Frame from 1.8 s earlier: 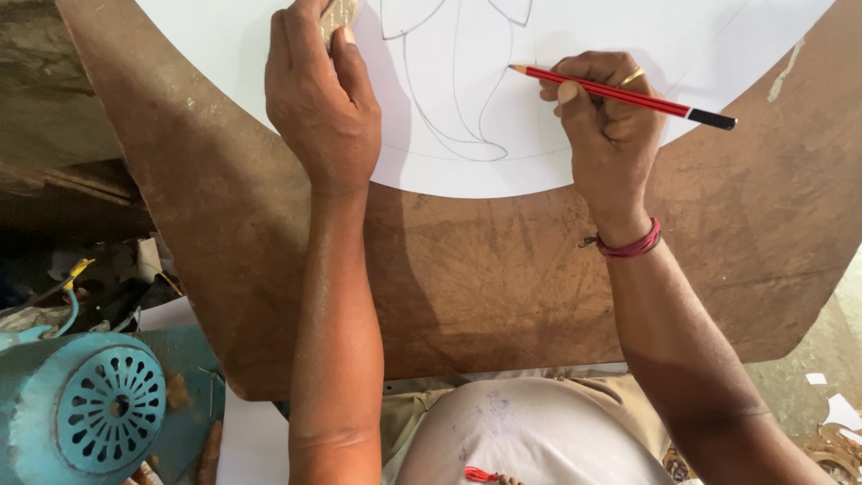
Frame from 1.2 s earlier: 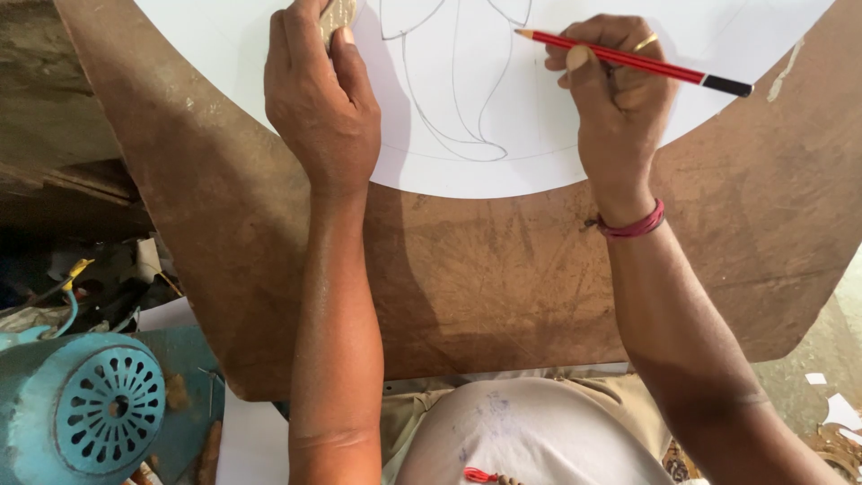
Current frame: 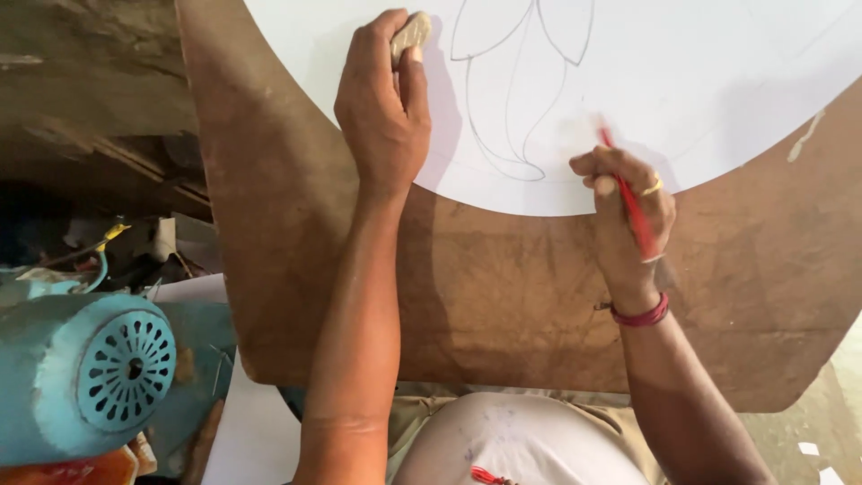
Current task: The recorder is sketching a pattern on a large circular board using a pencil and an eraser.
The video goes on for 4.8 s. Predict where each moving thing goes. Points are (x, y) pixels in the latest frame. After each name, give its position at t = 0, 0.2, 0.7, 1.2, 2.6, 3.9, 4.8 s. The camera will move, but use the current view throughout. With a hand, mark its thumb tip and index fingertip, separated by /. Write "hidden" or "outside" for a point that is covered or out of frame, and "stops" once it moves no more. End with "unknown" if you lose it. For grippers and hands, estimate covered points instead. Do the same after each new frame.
red pencil with black end: (628, 199) (609, 218) (582, 228) (608, 245) (585, 243) (647, 294) (556, 320)
small worn beige eraser: (411, 34) (412, 23) (411, 200) (248, 316) (193, 409) stops
large white circular board: (552, 84) (552, 84) (552, 84) (552, 84) (552, 84) (591, 46) (574, 154)
left hand: (409, 44)/(405, 12) (410, 39)/(406, 4) (405, 205)/(401, 180) (249, 320)/(247, 299) (323, 281)/(287, 246) outside (289, 198)/(253, 148)
right hand: (597, 172)/(599, 160) (577, 193)/(588, 169) (549, 220)/(567, 188) (599, 206)/(594, 181) (553, 233)/(567, 203) (608, 280)/(621, 249) (530, 315)/(535, 289)

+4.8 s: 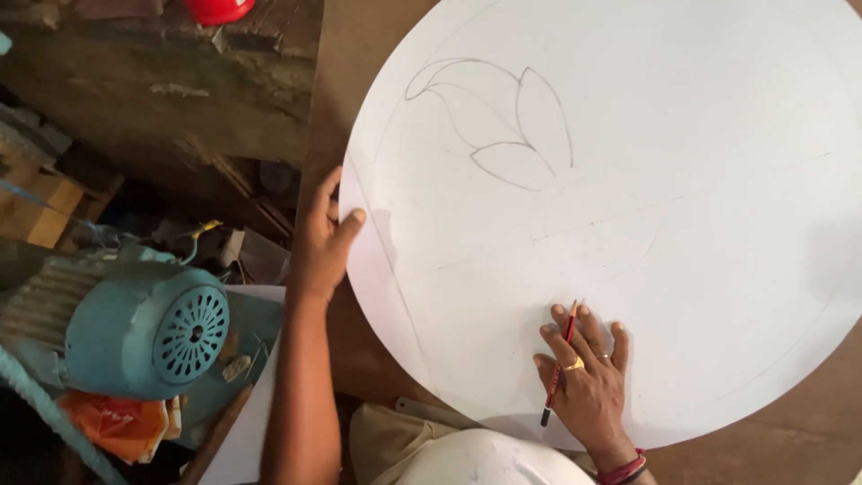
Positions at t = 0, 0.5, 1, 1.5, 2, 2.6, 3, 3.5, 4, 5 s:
left hand: (365, 210)/(347, 169) (363, 270)/(347, 235) (362, 267)/(348, 235) (365, 259)/(357, 234) (358, 262)/(354, 240) (355, 261)/(353, 239) (356, 260)/(353, 238) (353, 261)/(352, 239) (353, 242)/(350, 222) (478, 4)/outside

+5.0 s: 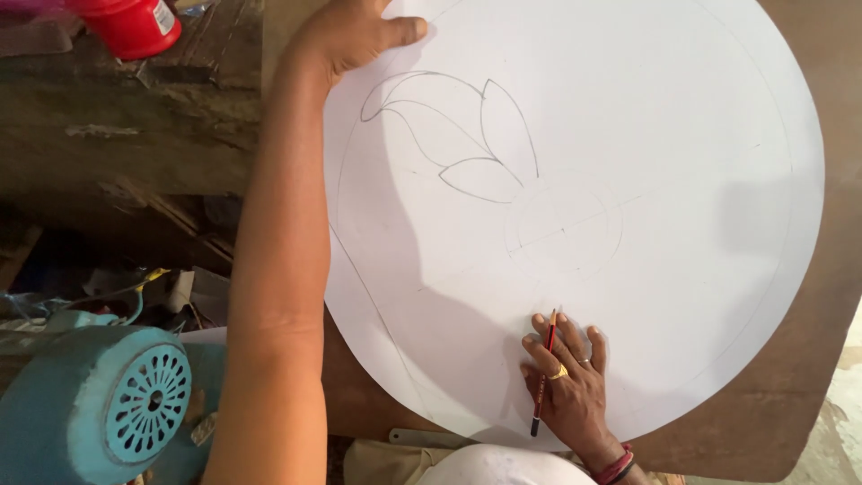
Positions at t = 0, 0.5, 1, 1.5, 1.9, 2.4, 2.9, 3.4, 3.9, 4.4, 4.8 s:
red pencil with black end: (544, 373) (599, 386) (570, 364) (577, 364) (584, 340) (553, 300) (599, 250) (578, 247) (588, 207) (596, 172) (596, 174)
large white circular board: (566, 222) (554, 157) (584, 156) (573, 155) (528, 114) (527, 155) (548, 181) stops
left hand: (420, 25)/outside (317, 70)/(326, 69) (388, 196)/(369, 179) (358, 112)/(352, 64) (387, 191)/(353, 152) (479, 273)/(414, 217) (482, 276)/(422, 226) (473, 249)/(424, 193) (478, 252)/(426, 198) (474, 254)/(422, 200) (486, 265)/(424, 198)
right hand: (527, 365)/(528, 343) (564, 371)/(577, 344) (542, 362)/(559, 327) (551, 361)/(564, 331) (558, 329)/(571, 295) (530, 300)/(537, 270) (566, 236)/(552, 215) (547, 236)/(545, 228) (562, 199)/(562, 189) (579, 164)/(572, 159) (578, 167)/(572, 164)

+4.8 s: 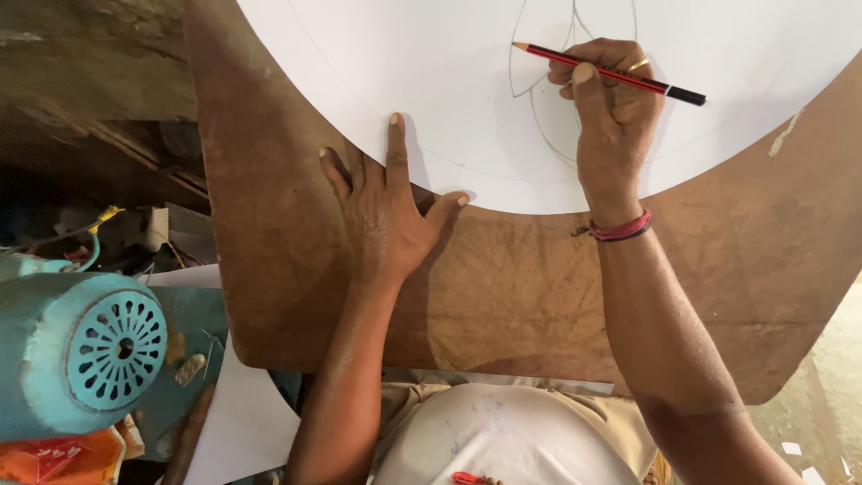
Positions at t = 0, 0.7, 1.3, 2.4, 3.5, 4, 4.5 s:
red pencil with black end: (609, 71) (618, 91) (614, 86) (615, 71) (599, 102) (611, 117) (597, 118)
large white circular board: (539, 84) (579, 55) (587, 50) stops
left hand: (472, 198)/(389, 117) (444, 157)/(371, 58) (467, 170)/(402, 103) (465, 169)/(401, 101) stops
right hand: (585, 63)/(578, 59) (595, 84)/(592, 72) (599, 73)/(592, 68) (596, 61)/(590, 57) (578, 96)/(571, 91) (588, 112)/(581, 106) (578, 117)/(573, 112)

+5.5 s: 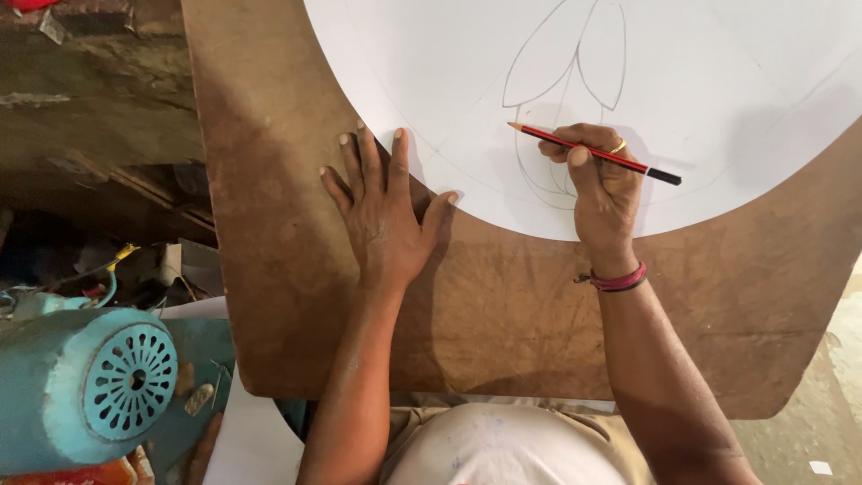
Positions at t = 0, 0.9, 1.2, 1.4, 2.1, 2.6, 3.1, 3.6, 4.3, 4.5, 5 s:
red pencil with black end: (594, 152) (598, 154) (598, 155) (599, 156) (632, 191) (585, 201) (552, 194) (558, 196) (615, 128) (613, 129) (598, 89)
large white circular board: (579, 92) (579, 92) (579, 92) (579, 92) (579, 92) (579, 92) (579, 92) (583, 75) (493, 57) (491, 84) (491, 84)
left hand: (458, 194)/(398, 131) (453, 191)/(395, 133) (452, 191)/(393, 132) (453, 192)/(395, 132) (456, 188)/(398, 131) (457, 185)/(401, 130) (458, 184)/(403, 125) (384, 26)/outside (375, 119)/(308, 74) (408, 137)/(315, 89) (450, 188)/(384, 115)
right hand: (574, 148)/(564, 135) (572, 150)/(566, 140) (573, 148)/(566, 144) (574, 150)/(568, 145) (622, 179)/(621, 166) (564, 192)/(555, 180) (533, 190)/(526, 170) (541, 192)/(528, 175) (584, 117)/(577, 113) (586, 111)/(577, 109) (563, 79)/(562, 80)

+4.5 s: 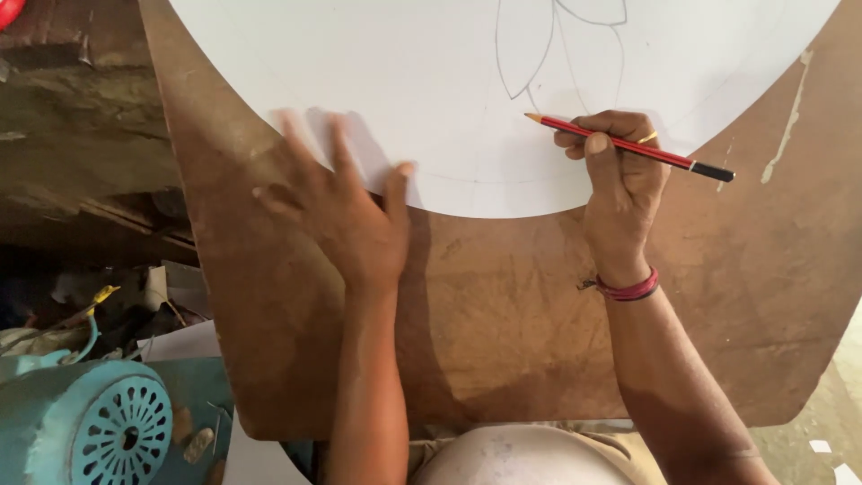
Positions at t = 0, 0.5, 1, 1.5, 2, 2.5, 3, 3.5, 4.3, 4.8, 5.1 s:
red pencil with black end: (629, 145) (610, 102) (615, 100) (613, 100) (609, 106) (613, 124) (621, 139) (622, 164) (590, 208) (612, 228) (599, 216)
left hand: (403, 164)/(297, 123) (452, 212)/(375, 142) stops
right hand: (598, 127)/(587, 123) (570, 92)/(568, 93) (572, 89)/(568, 86) (571, 89)/(565, 92) (569, 98)/(566, 100) (572, 118)/(569, 117) (576, 132)/(579, 130) (578, 153)/(579, 152) (543, 205)/(543, 197) (578, 217)/(579, 208) (550, 209)/(555, 201)

